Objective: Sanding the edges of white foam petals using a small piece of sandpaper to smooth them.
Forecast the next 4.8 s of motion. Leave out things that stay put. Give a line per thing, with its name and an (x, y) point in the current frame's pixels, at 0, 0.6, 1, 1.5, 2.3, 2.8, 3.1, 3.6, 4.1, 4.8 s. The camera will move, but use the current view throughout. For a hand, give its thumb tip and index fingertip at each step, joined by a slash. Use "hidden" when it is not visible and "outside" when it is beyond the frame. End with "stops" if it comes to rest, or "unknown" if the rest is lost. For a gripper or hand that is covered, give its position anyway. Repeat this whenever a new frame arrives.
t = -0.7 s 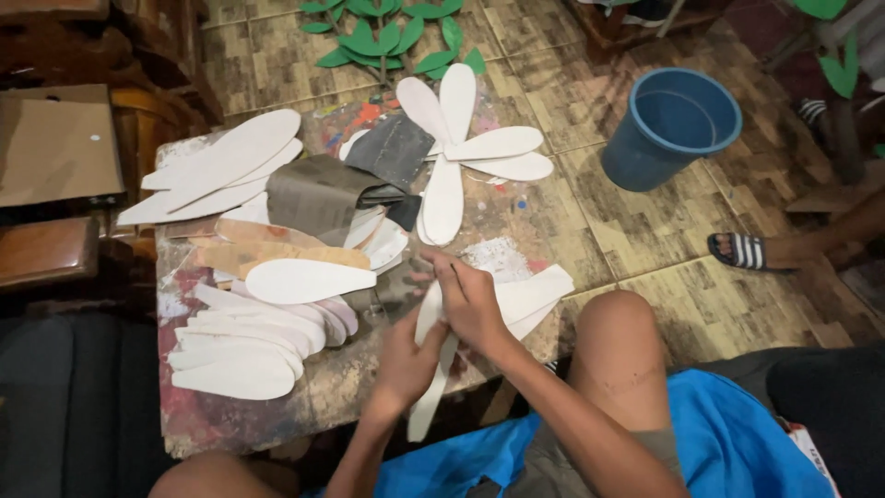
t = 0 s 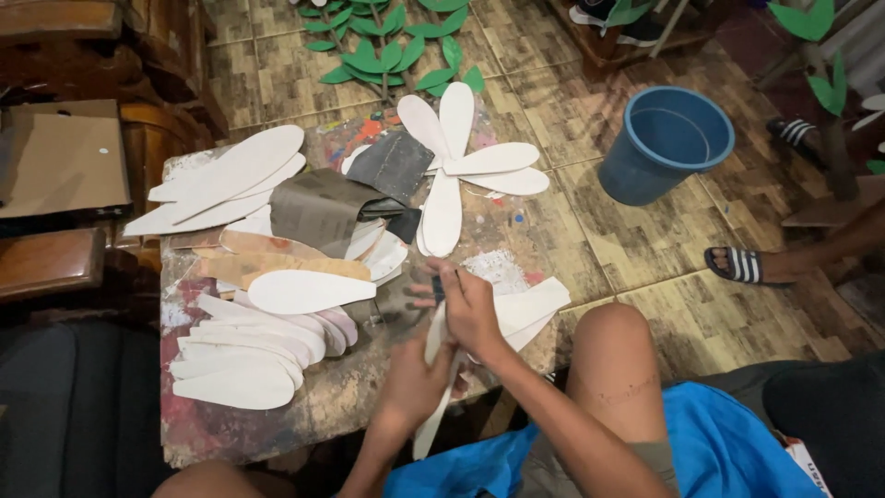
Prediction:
white foam petal: (438, 373) (430, 374) (433, 361) (438, 363) (434, 355) (430, 360) (429, 379) (424, 367) (427, 365) (431, 360)
small dark sandpaper piece: (437, 288) (430, 291) (430, 290) (436, 293) (434, 293) (428, 294) (419, 309) (418, 311) hidden hidden
left hand: (450, 341)/(458, 338) (435, 326)/(453, 334) (437, 324)/(450, 347) (435, 327)/(446, 330) (439, 329)/(450, 336) (425, 324)/(438, 333) (429, 341)/(445, 357) (427, 342)/(430, 362) (422, 352)/(435, 354) (431, 347)/(439, 351)
right hand: (439, 272)/(423, 261) (437, 274)/(417, 266) (445, 273)/(415, 274) (456, 280)/(421, 281) (452, 279)/(421, 289) (440, 289)/(418, 298) (427, 297)/(414, 310) (424, 298)/(422, 320) (429, 301)/(420, 323) (432, 296)/(426, 319)

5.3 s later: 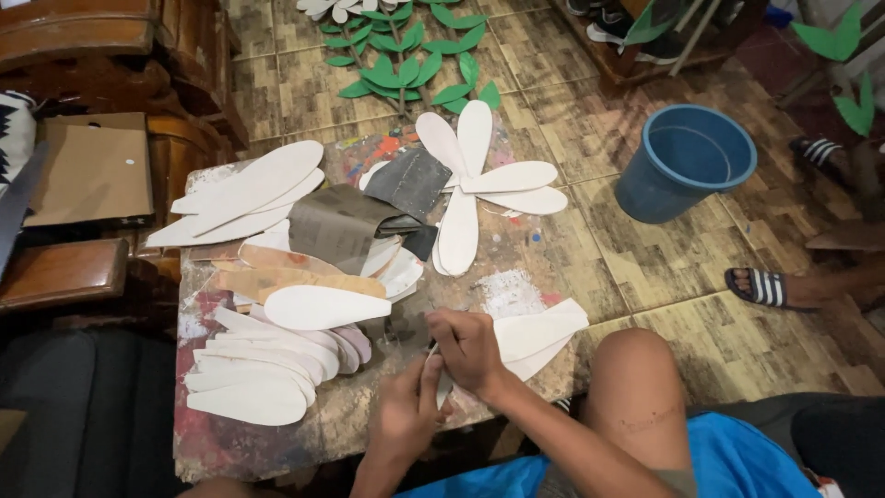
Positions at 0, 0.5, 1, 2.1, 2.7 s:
white foam petal: (440, 387) (440, 382) (432, 380) (424, 351) (417, 344)
left hand: (439, 367)/(445, 376) (438, 363)/(448, 371) (438, 357)/(441, 364) (426, 340)/(422, 356) (422, 332)/(417, 351)
right hand: (431, 316)/(436, 345) (432, 311)/(439, 345) (433, 311)/(438, 340) (450, 319)/(421, 318) (444, 329)/(415, 348)

